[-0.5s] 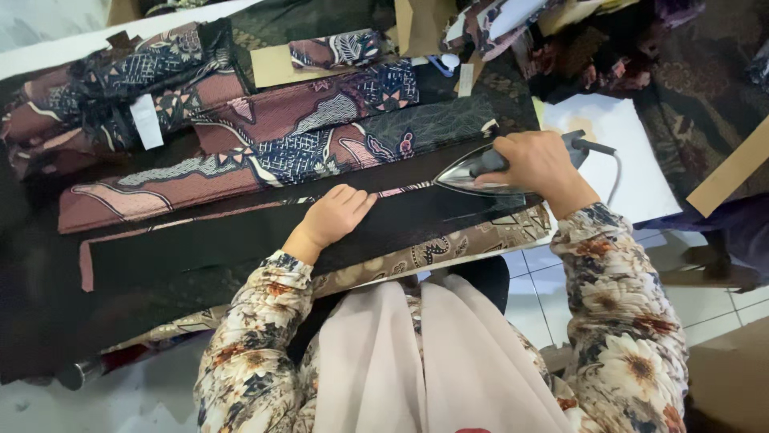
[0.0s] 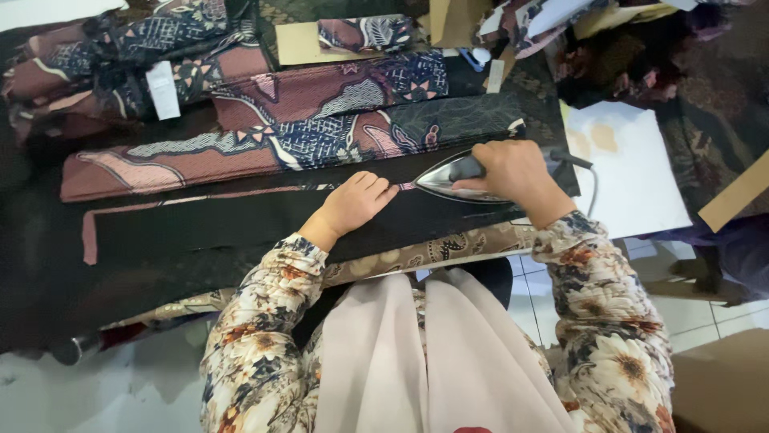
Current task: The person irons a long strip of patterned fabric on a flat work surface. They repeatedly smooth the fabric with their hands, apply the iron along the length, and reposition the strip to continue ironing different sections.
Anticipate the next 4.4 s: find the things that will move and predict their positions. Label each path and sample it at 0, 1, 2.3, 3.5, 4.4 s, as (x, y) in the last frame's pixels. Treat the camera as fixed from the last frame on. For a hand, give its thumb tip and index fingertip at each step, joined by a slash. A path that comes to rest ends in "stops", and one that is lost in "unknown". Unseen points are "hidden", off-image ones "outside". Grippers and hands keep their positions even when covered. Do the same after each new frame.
clothes iron: (481, 177) (396, 196) (165, 270) (40, 315) outside
long patterned fabric strip with black backing: (336, 221) (325, 224) (222, 273) (161, 303) (127, 301)
left hand: (383, 201)/(396, 188) (318, 213)/(327, 200) (96, 276)/(101, 257) outside outside
right hand: (455, 186)/(486, 165) (377, 201)/(402, 178) (177, 266)/(193, 234) (63, 298)/(82, 265) outside/(2, 278)

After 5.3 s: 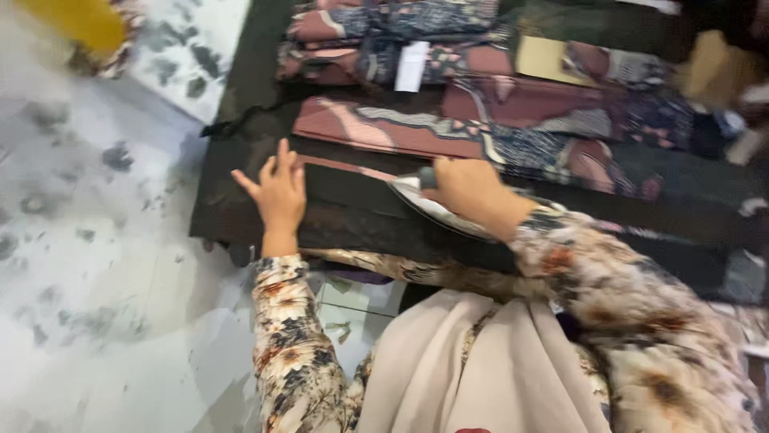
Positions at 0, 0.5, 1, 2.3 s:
clothes iron: (451, 202) outside outside outside
long patterned fabric strip with black backing: (478, 229) (474, 214) (473, 214) (547, 150)
left hand: (301, 170)/(284, 143) (305, 159)/(305, 149) (303, 172)/(305, 170) (329, 105)/(298, 76)
right hand: (425, 197)/(448, 177) outside outside outside

